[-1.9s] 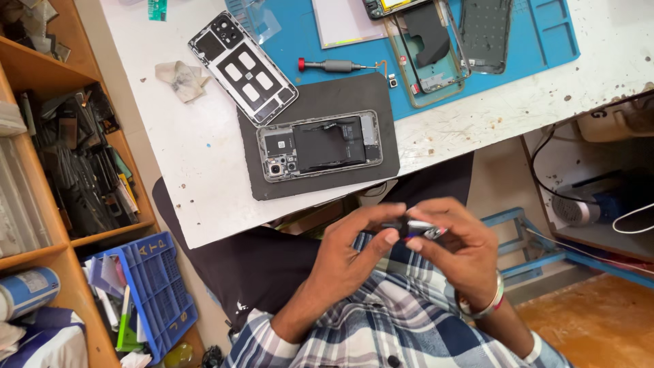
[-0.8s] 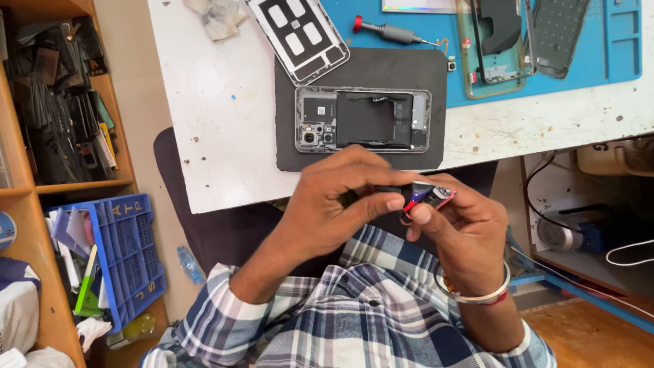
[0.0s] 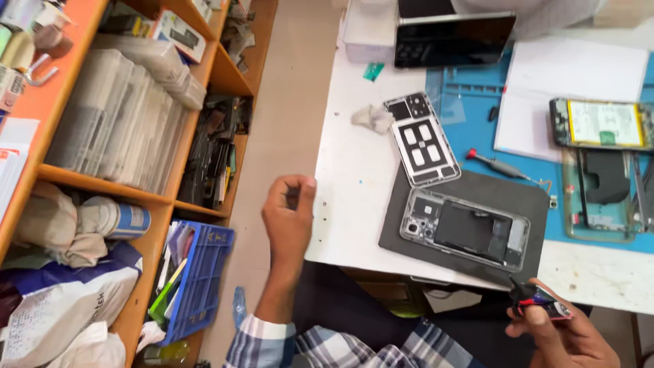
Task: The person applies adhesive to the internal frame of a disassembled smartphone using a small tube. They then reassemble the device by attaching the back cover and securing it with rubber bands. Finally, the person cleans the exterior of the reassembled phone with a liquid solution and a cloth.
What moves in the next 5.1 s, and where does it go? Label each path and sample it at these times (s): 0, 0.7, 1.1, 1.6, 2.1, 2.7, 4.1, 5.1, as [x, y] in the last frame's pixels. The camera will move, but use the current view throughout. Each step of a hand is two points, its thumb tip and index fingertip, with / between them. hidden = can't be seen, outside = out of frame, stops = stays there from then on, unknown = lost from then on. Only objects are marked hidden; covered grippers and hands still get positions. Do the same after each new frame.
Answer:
small adhesive tube with red band: [536, 302] [559, 254] [557, 241] [556, 251] [553, 269] [554, 238] [544, 291] [558, 240]
opened smartphone body with black battery: [465, 229] [469, 229] [472, 230] [470, 231] [471, 231] [472, 230] [473, 231] [480, 253]
left hand: [315, 181]/[312, 187] [465, 266]/[480, 208] [468, 266]/[472, 207] [468, 268]/[469, 208] [470, 270]/[470, 209] [469, 270]/[471, 206] [467, 271]/[471, 205] [486, 337]/[466, 250]
right hand: [530, 307]/[538, 290] [547, 254]/[559, 245] [543, 238]/[559, 237] [540, 249]/[557, 246] [539, 269]/[555, 265] [542, 238]/[559, 240] [531, 289]/[550, 287] [547, 243]/[554, 242]

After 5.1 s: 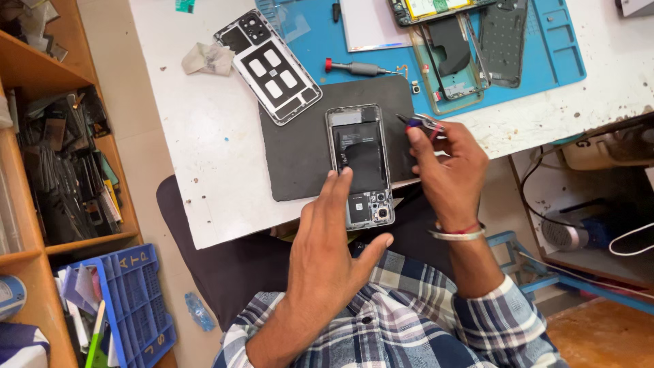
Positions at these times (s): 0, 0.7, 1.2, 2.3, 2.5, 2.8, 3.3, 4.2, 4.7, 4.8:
small adhesive tube with red band: [423, 125] [402, 119] [404, 141] [426, 202] [430, 208] [433, 219] [460, 189] [341, 94] [336, 100] [335, 102]
opened smartphone body with black battery: [360, 167] [362, 167] [364, 168] [365, 160] [365, 159] [364, 156] [365, 147] [355, 135] [359, 139] [359, 141]
left hand: [386, 241]/[341, 169] [370, 236]/[366, 179] [380, 236]/[369, 185] [383, 227]/[370, 180] [383, 225]/[370, 178] [381, 221]/[368, 176] [388, 213]/[365, 159] [388, 203]/[364, 153] [388, 203]/[364, 171] [388, 203]/[364, 171]
right hand: [415, 132]/[422, 129] [392, 124]/[405, 124] [395, 147]/[411, 151] [417, 205]/[433, 209] [420, 213]/[436, 215] [423, 224]/[439, 226] [462, 191]/[456, 191] [335, 105]/[358, 100] [332, 110]/[354, 107] [331, 113]/[354, 110]

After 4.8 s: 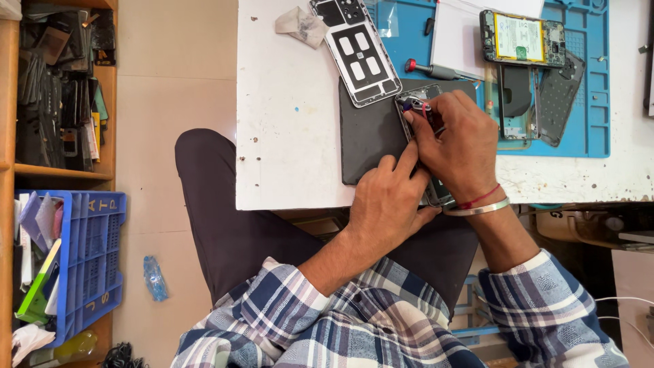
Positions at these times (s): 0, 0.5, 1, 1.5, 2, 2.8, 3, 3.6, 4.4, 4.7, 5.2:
small adhesive tube with red band: [416, 105] [418, 114] [429, 124] [439, 139] [444, 153] [449, 172] [450, 175] [455, 194] [462, 210] [470, 209] [489, 206]
opened smartphone body with black battery: [422, 148] [423, 147] [428, 144] [439, 133] [443, 138] [447, 140] stops
left hand: [431, 213]/[421, 177] [431, 214]/[424, 172] [438, 209]/[423, 171] [438, 206]/[425, 166] [438, 203]/[425, 166] [440, 199]/[428, 163] [440, 197]/[428, 162] [438, 199]/[428, 161] [431, 203]/[435, 166] stops
right hand: [407, 114]/[431, 118] [409, 123]/[435, 128] [419, 132]/[447, 141] [429, 144]/[452, 153] [435, 158]/[459, 166] [439, 179]/[462, 186] [440, 182]/[462, 189] [445, 200]/[465, 205] [450, 215]/[472, 223] [459, 213]/[482, 223] [479, 210]/[496, 220]

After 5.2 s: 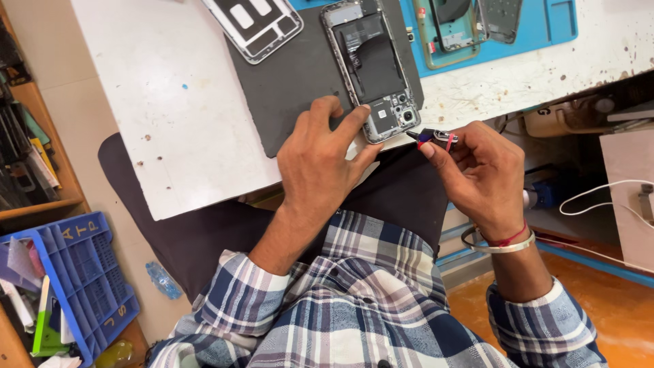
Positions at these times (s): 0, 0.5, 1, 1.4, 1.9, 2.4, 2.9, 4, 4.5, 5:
small adhesive tube with red band: [435, 137] [449, 134] [433, 142] [459, 147] [474, 117] [488, 114] [494, 123] [491, 127] [493, 126] [525, 139]
black adhesive tube cap: outside outside outside outside outside outside [423, 132] [414, 156] [418, 154] [422, 154]
left hand: [375, 151]/[364, 110] [378, 150]/[364, 108] [379, 148]/[363, 107] [357, 146]/[352, 109] [288, 9]/outside outside [452, 146]/[468, 110] [441, 174]/[453, 131] [446, 173]/[457, 131] [454, 168]/[459, 130]
right hand: [424, 144]/[447, 150] [437, 139]/[455, 146] [421, 147]/[441, 154] [476, 153]/[455, 139] [493, 122]/[471, 106] [506, 121]/[487, 100] [521, 126]/[479, 102] [522, 133]/[479, 105] [525, 131]/[482, 103] [543, 152]/[513, 115]

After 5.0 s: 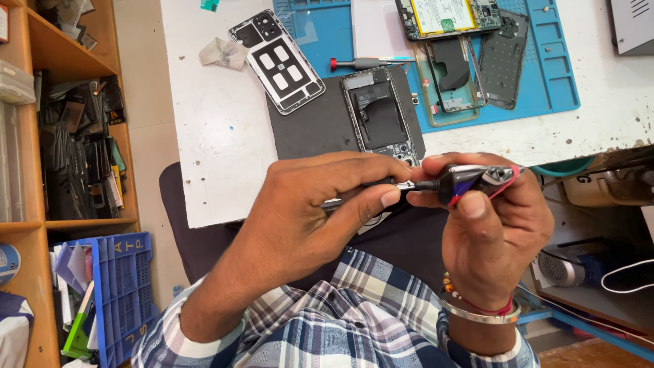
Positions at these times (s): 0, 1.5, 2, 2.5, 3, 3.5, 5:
small adhesive tube with red band: [470, 182] [428, 203] [497, 158] [484, 157] [411, 201] [399, 200] [489, 135]
black adhesive tube cap: [380, 184] [397, 206] [454, 149] [443, 152] [387, 193] [366, 186] [472, 127]
white phone back cover: [277, 62] [277, 62] [277, 62] [277, 62] [277, 62] [277, 62] [296, 86]
left hand: [396, 194]/[406, 168] [402, 222]/[404, 179] [357, 210]/[332, 177] [308, 184]/[303, 181] [374, 181]/[370, 176] [359, 185]/[362, 169] [320, 146]/[288, 140]
right hand: [477, 191]/[465, 164] [419, 222]/[418, 187] [494, 165]/[492, 161] [485, 165]/[481, 161] [404, 211]/[419, 197] [390, 214]/[400, 197] [506, 145]/[524, 135]

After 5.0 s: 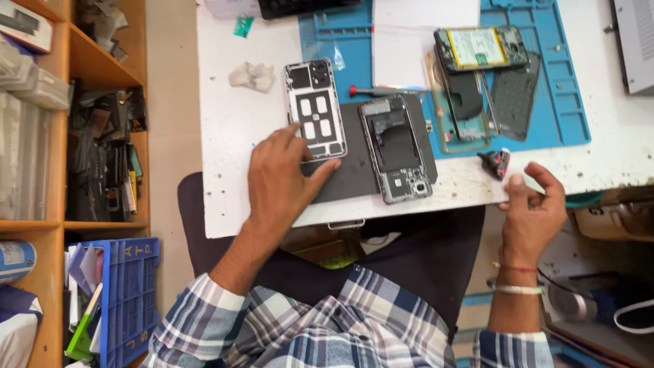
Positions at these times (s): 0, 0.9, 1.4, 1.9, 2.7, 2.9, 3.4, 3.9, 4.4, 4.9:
opened smartphone body with black battery: [394, 149] [394, 149] [400, 146] [401, 148] [378, 151] [370, 145] [370, 150] [373, 152] [374, 163] [378, 176]
white phone back cover: [316, 109] [359, 142] [529, 189] [498, 162] [407, 141] [392, 141] [393, 145] [393, 146] [397, 147] [400, 154]
left hand: [335, 166]/[306, 159] [326, 136]/[326, 132] [422, 187]/[397, 145] [379, 146]/[396, 136] [365, 117]/[365, 90] [353, 102]/[362, 89] [364, 124]/[365, 100] [368, 123]/[363, 104] [375, 128]/[395, 103] [369, 130]/[409, 128]
right hand: [515, 175]/[533, 166] [391, 216]/[441, 128] [489, 232]/[542, 203] [466, 213]/[510, 174] [385, 181]/[440, 149] [376, 181]/[429, 149] [375, 183]/[426, 151] [373, 187]/[426, 153] [377, 185]/[424, 154] [379, 206]/[404, 171]

